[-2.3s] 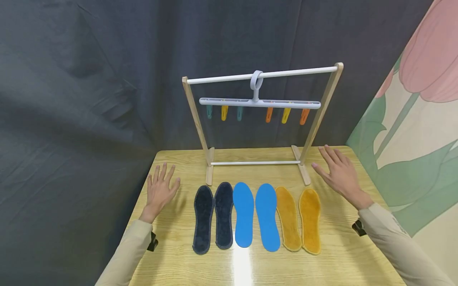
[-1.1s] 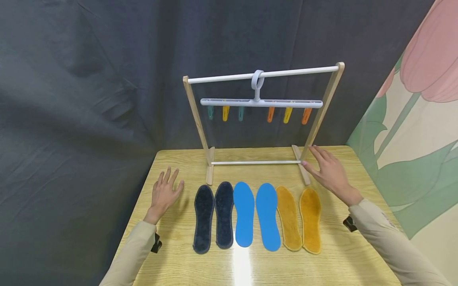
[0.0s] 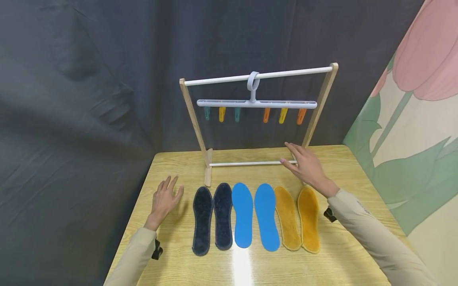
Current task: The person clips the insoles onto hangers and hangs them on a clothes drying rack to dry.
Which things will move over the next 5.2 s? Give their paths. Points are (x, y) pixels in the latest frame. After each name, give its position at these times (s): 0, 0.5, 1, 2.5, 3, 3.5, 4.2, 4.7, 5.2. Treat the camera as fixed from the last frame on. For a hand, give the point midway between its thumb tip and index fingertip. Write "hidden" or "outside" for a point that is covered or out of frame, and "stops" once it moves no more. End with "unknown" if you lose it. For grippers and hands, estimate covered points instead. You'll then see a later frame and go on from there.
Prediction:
left hand: (185, 182) (186, 183) (187, 184) (189, 187) (190, 187) (191, 188) (192, 188) (193, 190) (193, 192)
right hand: (289, 152) (282, 151) (277, 147) (255, 145) (249, 145) (244, 143) (236, 141) (232, 138) (227, 135)

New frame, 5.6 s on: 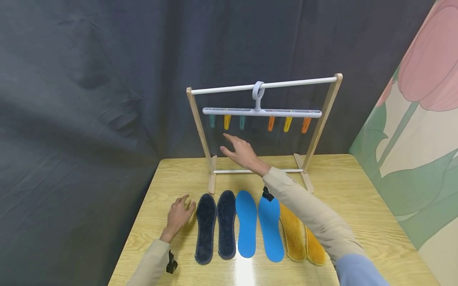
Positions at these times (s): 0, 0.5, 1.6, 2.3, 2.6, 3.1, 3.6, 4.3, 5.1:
left hand: (197, 199) (199, 201) (199, 202) (200, 203) (201, 203) (204, 204) stops
right hand: (227, 141) (223, 137) (218, 129) (216, 127) (215, 128) (216, 127) (213, 129) stops

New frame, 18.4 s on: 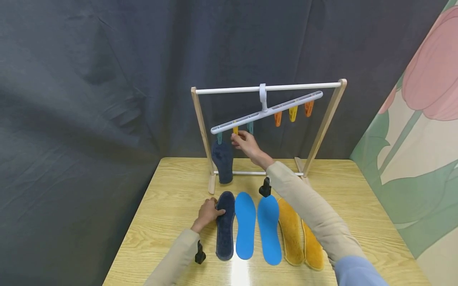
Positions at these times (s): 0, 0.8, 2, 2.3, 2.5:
left hand: (226, 207) (227, 207) (226, 202) (224, 198) (223, 196)

